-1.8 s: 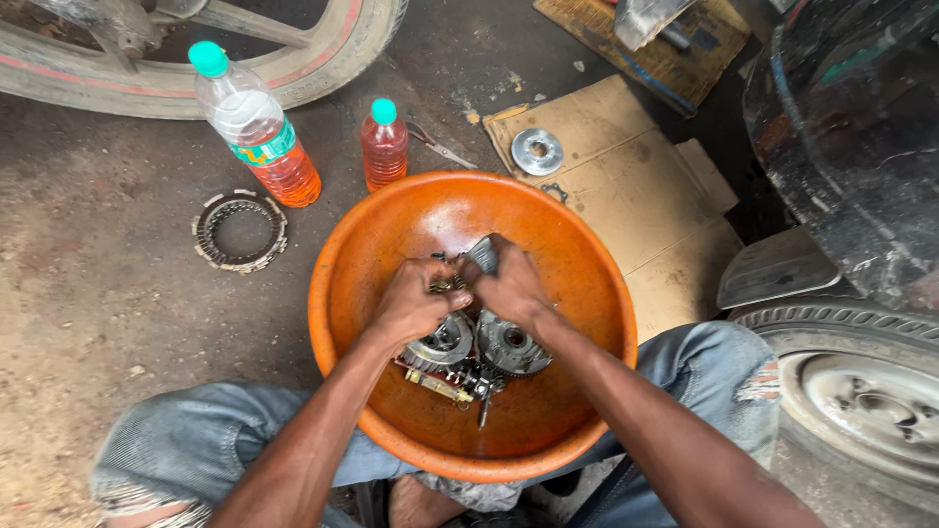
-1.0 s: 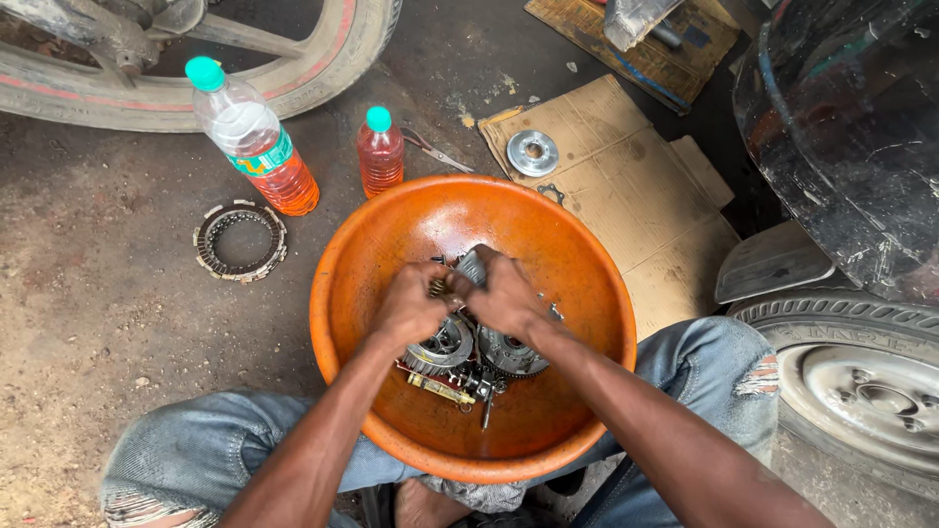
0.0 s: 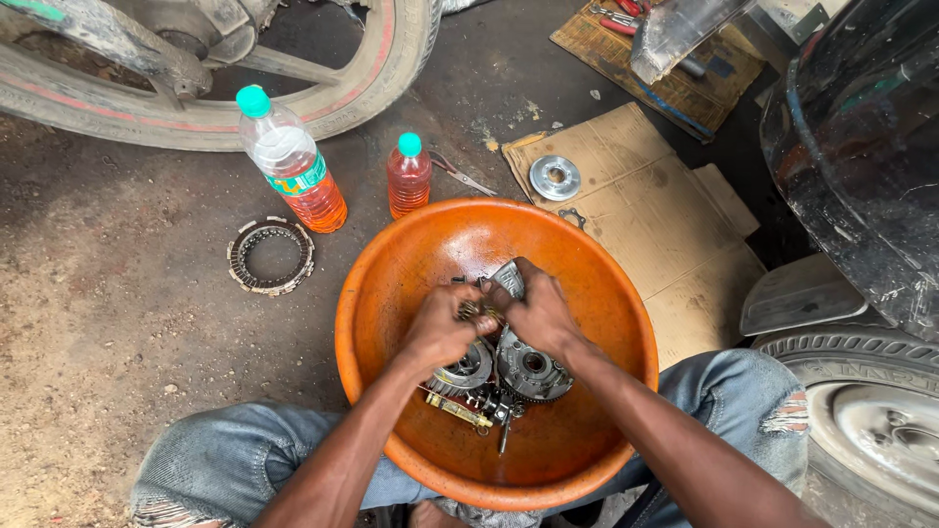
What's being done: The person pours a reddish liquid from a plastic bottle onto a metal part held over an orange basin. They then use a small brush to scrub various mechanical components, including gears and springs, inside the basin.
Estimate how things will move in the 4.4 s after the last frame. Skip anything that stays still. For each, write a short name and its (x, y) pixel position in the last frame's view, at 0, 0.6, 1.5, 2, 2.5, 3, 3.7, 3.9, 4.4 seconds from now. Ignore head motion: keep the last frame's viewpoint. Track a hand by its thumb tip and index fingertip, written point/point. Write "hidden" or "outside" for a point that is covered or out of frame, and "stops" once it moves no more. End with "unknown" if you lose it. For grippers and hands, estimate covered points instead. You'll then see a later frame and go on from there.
small metal-banded brush: (505, 280) (513, 275) (497, 294) (510, 289) (518, 287) (512, 299) (514, 291) (535, 277) (538, 282)
bunch of coil springs: (469, 309) (453, 290) (458, 318) (481, 342) (489, 340) (489, 315) (484, 319) (480, 318) hidden
left hand: (487, 328)/(488, 310) (474, 301)/(471, 283) (479, 310)/(481, 303) (494, 307)/(498, 305) (498, 303)/(497, 304) (513, 333)/(498, 323) (498, 341)/(493, 322) (484, 328)/(490, 305) (516, 392)/(512, 385)
right hand: (486, 288)/(506, 274) (497, 281)/(516, 257) (498, 307)/(487, 291) (514, 298)/(503, 283) (519, 298)/(508, 283) (537, 309)/(507, 294) (536, 299)/(512, 284) (540, 287)/(532, 273) (548, 293)/(543, 266)

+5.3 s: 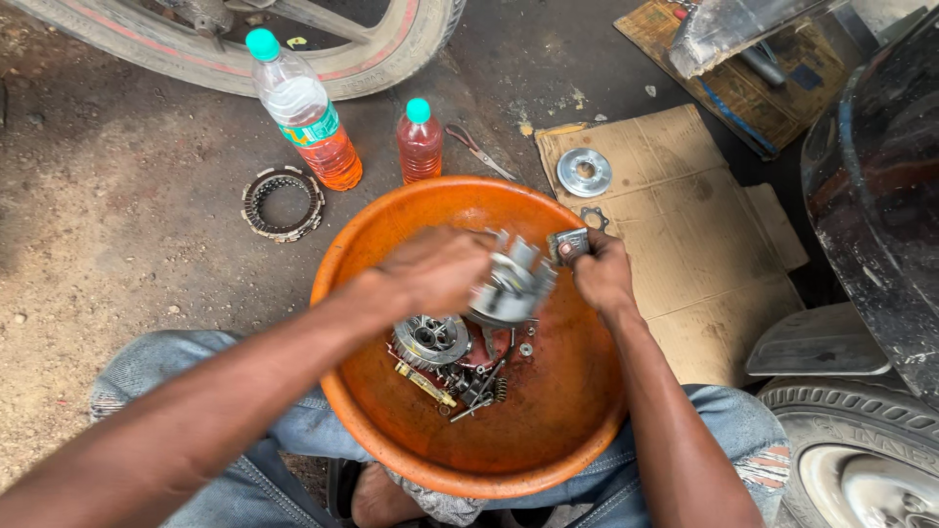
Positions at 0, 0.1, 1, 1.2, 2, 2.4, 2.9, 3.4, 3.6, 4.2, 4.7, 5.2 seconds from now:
small metal-banded brush: (568, 245) (556, 254) (511, 277) (511, 277) (523, 261) (476, 276) (471, 278) (511, 249) (519, 263) (516, 258) (473, 263) (490, 263)
bunch of coil springs: hidden hidden hidden hidden (444, 276) (428, 279) (427, 277) (422, 268) (422, 282) (432, 288) (436, 306) (432, 298)
slotted clutch basket with gear: (509, 282) (458, 259) stops
left hand: (458, 286)/(471, 277) (412, 264)/(421, 254) (440, 334)/(459, 319) (476, 390)/(477, 385) (476, 301)/(482, 274) (461, 311)/(467, 262) (464, 308)/(468, 252) (448, 278)/(455, 255) (430, 259)/(443, 260) (437, 275)/(448, 257) (441, 266)/(447, 269) (434, 263)/(443, 271)
right hand: (567, 249)/(563, 243) (553, 257)/(555, 252) (522, 289)/(523, 284) (516, 289)/(511, 278) (525, 269)/(520, 254) (486, 284)/(467, 270) (479, 286)/(466, 271) (520, 259)/(512, 238) (520, 268)/(526, 257) (498, 255)/(509, 254) (455, 269)/(476, 267) (474, 265)/(498, 256)

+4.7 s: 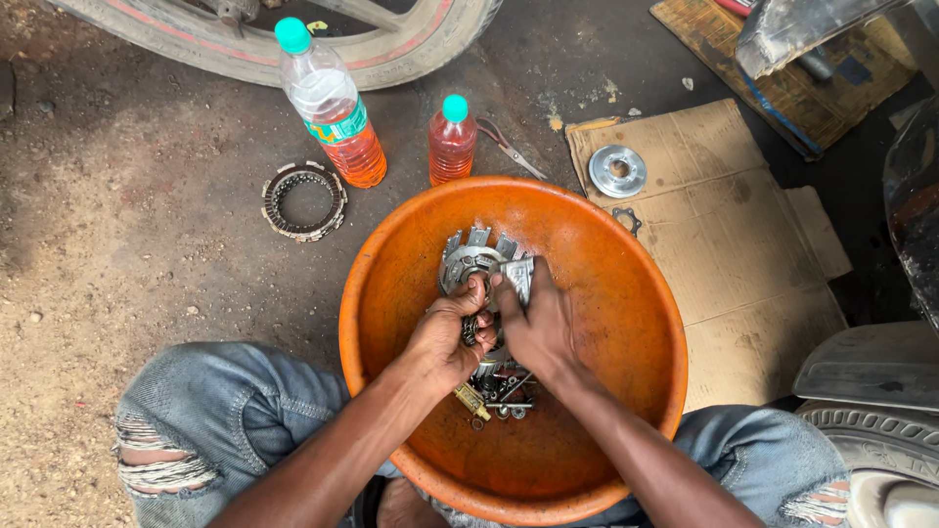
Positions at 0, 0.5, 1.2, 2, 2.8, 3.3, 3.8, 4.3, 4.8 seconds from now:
small metal-banded brush: (514, 279) (530, 279) (556, 277) (512, 292) (515, 296) (556, 282) (571, 283) (571, 286) (555, 295)
bunch of coil springs: (471, 323) (468, 315) (456, 305) (457, 301) (458, 300) (458, 303) hidden hidden hidden
left hand: (477, 279)/(483, 283) (471, 278)/(480, 286) (461, 269)/(465, 274) (464, 261)/(479, 276) (467, 262)/(473, 281) (472, 269)/(480, 285) (545, 407)/(531, 390) (504, 419)/(515, 411) (514, 424)/(514, 417)
right hand: (496, 286)/(515, 283) (514, 281)/(537, 270) (559, 298)/(570, 277) (508, 315)/(522, 302) (507, 308)/(521, 296) (554, 293)/(566, 272) (565, 294)/(582, 275) (566, 297)/(583, 276) (563, 302)/(565, 290)

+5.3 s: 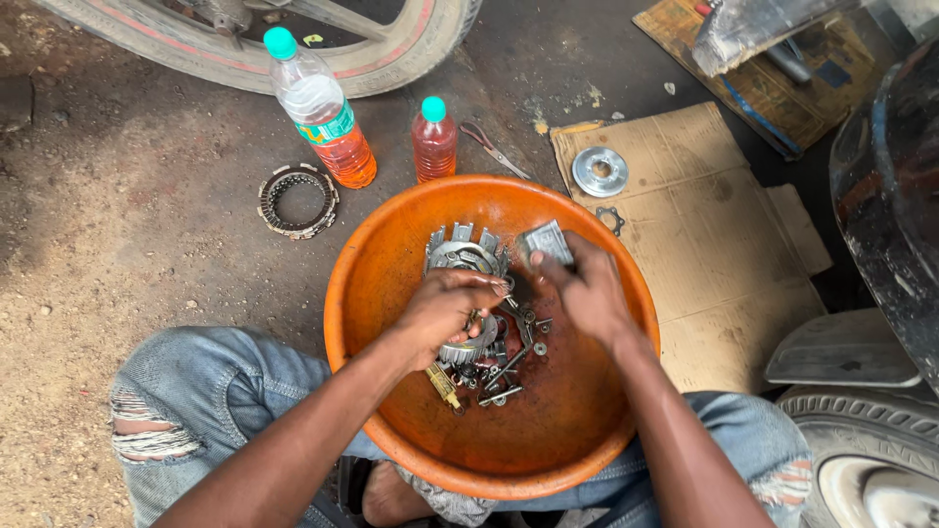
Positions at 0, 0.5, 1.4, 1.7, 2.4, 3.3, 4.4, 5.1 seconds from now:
small metal-banded brush: (544, 245) (512, 277) (520, 320) hidden hidden hidden hidden (525, 262)
bunch of coil springs: (474, 315) (456, 311) (392, 256) (399, 260) (400, 261) (398, 260) (413, 268) (413, 265)
slotted clutch basket with gear: (467, 255) (467, 255) (467, 255) (467, 255) (467, 255) (453, 268) (455, 359) (455, 359)
round ribbed clutch hub: (468, 337) (468, 337) (468, 337) (443, 325) (507, 362) (521, 345) stops
left hand: (499, 296)/(503, 294) (484, 288)/(485, 293) (404, 231)/(418, 234) (411, 233)/(417, 236) (413, 233)/(427, 239) (408, 228)/(418, 233) (426, 240)/(439, 251) (431, 293)/(434, 287)
right hand: (538, 258)/(545, 255) (510, 296)/(527, 288) (531, 345)/(506, 307) (493, 363)/(471, 337) (495, 360)/(497, 338) (472, 320)/(462, 282) (528, 324)/(496, 324) (536, 277)/(532, 258)

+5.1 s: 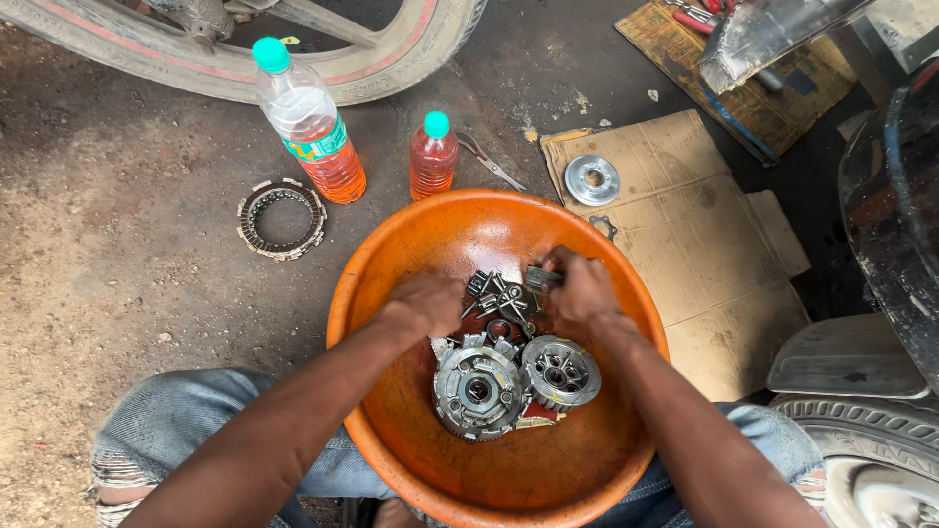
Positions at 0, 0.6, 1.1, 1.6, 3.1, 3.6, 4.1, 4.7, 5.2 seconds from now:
small metal-banded brush: (540, 277) (530, 283) (516, 278) (501, 272) (507, 280) (504, 283) (506, 280) (535, 294) (547, 299)
bunch of coil springs: (430, 288) (433, 286) (455, 304) (469, 308) (479, 312) (480, 305) (467, 311) (431, 277) (420, 272)
left hand: (443, 313)/(444, 305) (451, 257)/(471, 269) (469, 270)/(484, 286) (475, 282)/(488, 296) (479, 286)/(487, 292) (475, 282)/(482, 290) (474, 279)/(482, 289) (437, 239)/(446, 254) (418, 239)/(435, 249)
right hand: (552, 293)/(547, 273) (535, 306)/(535, 286) (511, 297)/(525, 282) (501, 290)/(514, 272) (493, 278)/(515, 262) (491, 286)/(502, 272) (496, 280)/(506, 265) (529, 274)/(537, 266) (500, 133)/(464, 158)

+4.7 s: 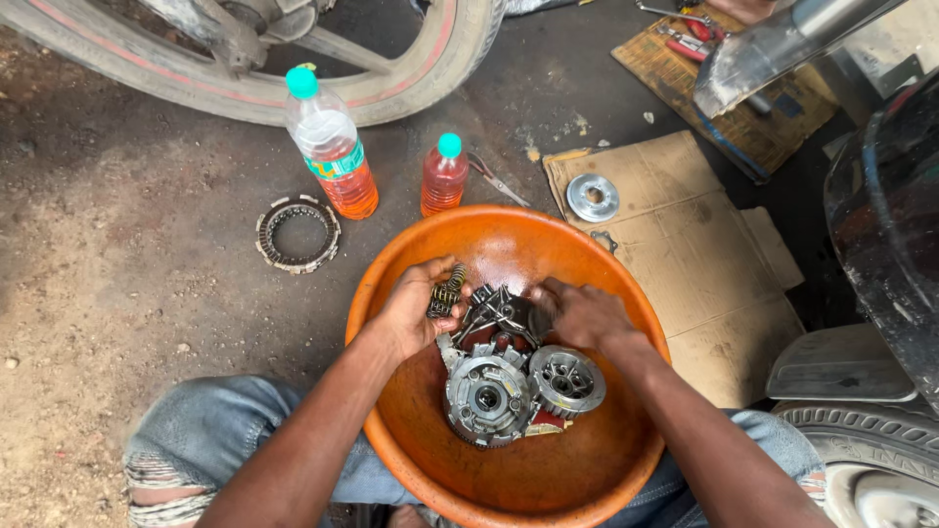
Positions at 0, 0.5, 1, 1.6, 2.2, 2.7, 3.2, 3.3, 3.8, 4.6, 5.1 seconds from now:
bunch of coil springs: (446, 293) (434, 289) (431, 294) (476, 318) (499, 319) (508, 318) (503, 318) (503, 317) (498, 320) (509, 320) (517, 311)
small bottle of reddish liquid: (445, 177) (445, 177) (446, 192) (566, 241) (625, 257) (648, 256) (643, 258) (641, 258) (626, 261) (619, 276) (635, 266)
left hand: (452, 257)/(461, 272) (433, 257)/(449, 267) (426, 261)/(442, 273) (471, 272)/(490, 290) (502, 289)/(513, 295) (495, 326)/(523, 293) (496, 328)/(519, 294) (497, 331)/(519, 296) (504, 293)/(517, 300) (513, 280)/(531, 284) (520, 284)/(538, 288)
right hand: (538, 292)/(544, 285) (512, 161)/(477, 182) (466, 149)/(438, 183) (558, 277)/(552, 231) (617, 300)/(625, 219) (668, 276)/(650, 228) (665, 274)/(645, 229) (663, 275)/(643, 228) (627, 294)/(636, 220) (612, 282)/(621, 242) (619, 294)/(634, 231)

